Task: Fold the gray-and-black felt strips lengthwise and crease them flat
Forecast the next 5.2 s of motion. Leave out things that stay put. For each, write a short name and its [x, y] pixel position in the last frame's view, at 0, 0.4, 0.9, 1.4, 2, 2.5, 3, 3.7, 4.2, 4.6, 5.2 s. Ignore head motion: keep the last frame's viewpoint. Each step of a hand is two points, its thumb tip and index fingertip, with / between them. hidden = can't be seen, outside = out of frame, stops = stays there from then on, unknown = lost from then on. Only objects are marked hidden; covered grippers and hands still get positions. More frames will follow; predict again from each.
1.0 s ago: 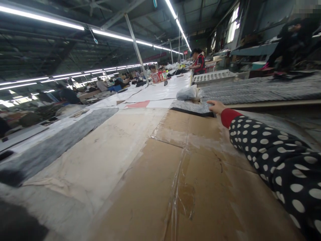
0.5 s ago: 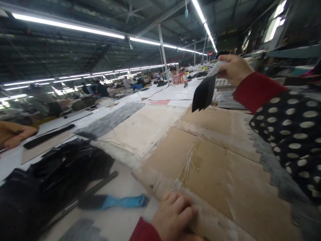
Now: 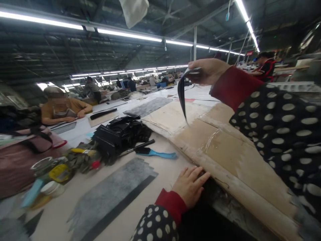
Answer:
stack of gray-and-black felt strips: [182, 90] [182, 133] [183, 131] [183, 132] [187, 133] [189, 139] stops
blue-handled brush: [155, 153] [155, 153] [155, 153] [155, 153] [155, 153] [155, 153] [155, 153] [155, 153] [152, 153] [149, 151] [150, 132]
left hand: [203, 189]/[209, 174] [174, 217]/[183, 199] [173, 216]/[182, 198] [173, 208]/[181, 195] [191, 146]/[190, 137] [193, 147]/[189, 142] [193, 189]/[195, 176] [100, 237]/[105, 229] [97, 239]/[104, 231] stops
right hand: [189, 69]/[190, 68] [198, 137]/[198, 128] [197, 140]/[204, 127] [199, 142]/[202, 133] [201, 143]/[206, 132] [223, 127]/[213, 126] [211, 131]/[204, 123] [152, 206]/[149, 200] [165, 169]/[162, 161] [159, 161]/[156, 155] [159, 146]/[154, 139]

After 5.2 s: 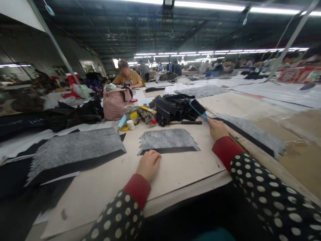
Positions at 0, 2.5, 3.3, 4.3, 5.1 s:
blue-handled brush: [202, 112] [203, 127] stops
gray-and-black felt strip: hidden hidden hidden [177, 136] [71, 94]
left hand: [159, 159]/[162, 160] [171, 141]/[174, 134] [182, 146]/[183, 147] [175, 140]/[175, 141] [80, 111]/[89, 112]
right hand: [212, 126]/[207, 119] [216, 115]/[211, 104] [195, 127]/[192, 125] [180, 145]/[177, 143] [180, 146]/[176, 142]

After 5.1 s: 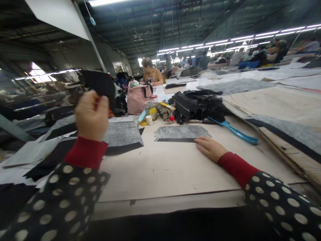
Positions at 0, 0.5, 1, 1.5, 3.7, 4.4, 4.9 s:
gray-and-black felt strip: [98, 86] [170, 162] [173, 164] [165, 162] [159, 170] stops
black fabric strip: hidden hidden hidden hidden hidden [170, 151] [182, 163]
left hand: [105, 102]/[113, 104] [206, 174]/[203, 173] [147, 150]/[147, 150] [134, 148]/[137, 149] [86, 155]/[89, 148] [137, 162]/[142, 153] [150, 164]/[152, 155]
right hand: [198, 146]/[194, 141] [206, 145]/[201, 143] [198, 171]/[196, 172] [177, 161]/[175, 161] [117, 137]/[114, 157] [199, 146]/[200, 151] unknown

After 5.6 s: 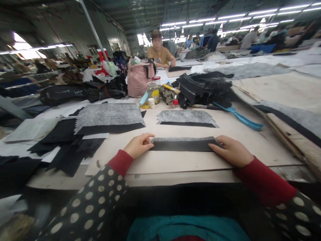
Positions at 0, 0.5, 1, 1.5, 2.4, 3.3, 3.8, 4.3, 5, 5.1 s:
gray-and-black felt strip: [184, 141] [186, 140] [188, 139] [187, 139] [180, 141] [179, 141] [179, 140] [179, 140] [177, 140] [177, 139]
black fabric strip: [184, 146] [182, 146] [184, 146] [181, 147] [169, 146] stops
left hand: [154, 146]/[156, 138] [154, 145]/[156, 138] [154, 145]/[160, 137] [148, 141]/[152, 144] [214, 148]/[220, 149] [215, 148]/[218, 148] [213, 147]/[215, 144] [215, 149]/[221, 146] [214, 147]/[215, 145] [214, 148]/[214, 145]
right hand: [211, 146]/[216, 149] [211, 146]/[216, 150] [212, 146]/[214, 134] [217, 152]/[210, 149] [226, 143]/[222, 147] [222, 146]/[224, 149] [224, 150]/[218, 147] [224, 152]/[217, 149] [227, 156]/[221, 155] [228, 157]/[221, 155]

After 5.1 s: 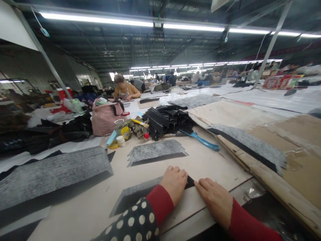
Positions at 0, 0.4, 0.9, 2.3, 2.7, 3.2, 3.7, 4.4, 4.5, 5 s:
gray-and-black felt strip: [148, 186] [141, 190] [146, 188] [140, 188] [175, 173] [140, 183] [166, 180] [158, 181] [157, 182] [150, 184]
black fabric strip: [140, 195] [187, 181] [185, 178] [179, 183] [177, 181] [174, 184] [167, 185] [158, 189] [157, 189] [150, 191]
left hand: [188, 183]/[187, 179] [186, 183]/[184, 175] [185, 180]/[181, 172] [175, 176]/[179, 175] [173, 175]/[176, 172] [170, 177]/[175, 177] [161, 179]/[166, 179] [147, 181]/[155, 177] [148, 182]/[155, 180] [138, 184]/[146, 179]
right hand: [202, 189]/[196, 189] [192, 174]/[190, 177] [184, 174]/[185, 173] [186, 177]/[187, 176] [187, 173]/[178, 168] [177, 179]/[180, 179] [177, 179]/[169, 178] [168, 181]/[161, 177] [167, 181]/[159, 179] [157, 184]/[154, 180]

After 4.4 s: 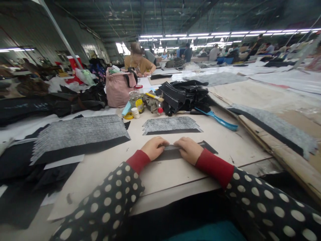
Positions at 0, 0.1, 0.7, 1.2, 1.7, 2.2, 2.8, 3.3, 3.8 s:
gray-and-black felt strip: [172, 149] [171, 149] [164, 150] [161, 154] [195, 176] [177, 182] stops
black fabric strip: [172, 155] [171, 155] [164, 155] [161, 157] [191, 179] [173, 184] stops
left hand: [162, 147]/[168, 146] [162, 148]/[168, 147] [154, 149]/[160, 145] [153, 152]/[161, 151] [151, 150]/[155, 138] [152, 147]/[155, 144] [151, 142]/[155, 141] [149, 145]/[154, 145] [147, 147]/[152, 149]
right hand: [181, 149]/[174, 146] [180, 149]/[172, 147] [171, 150]/[168, 148] [166, 152]/[165, 153] [178, 167]/[172, 160] [160, 147]/[158, 146] [162, 146]/[157, 141] [162, 146]/[158, 145] [159, 147]/[159, 149]

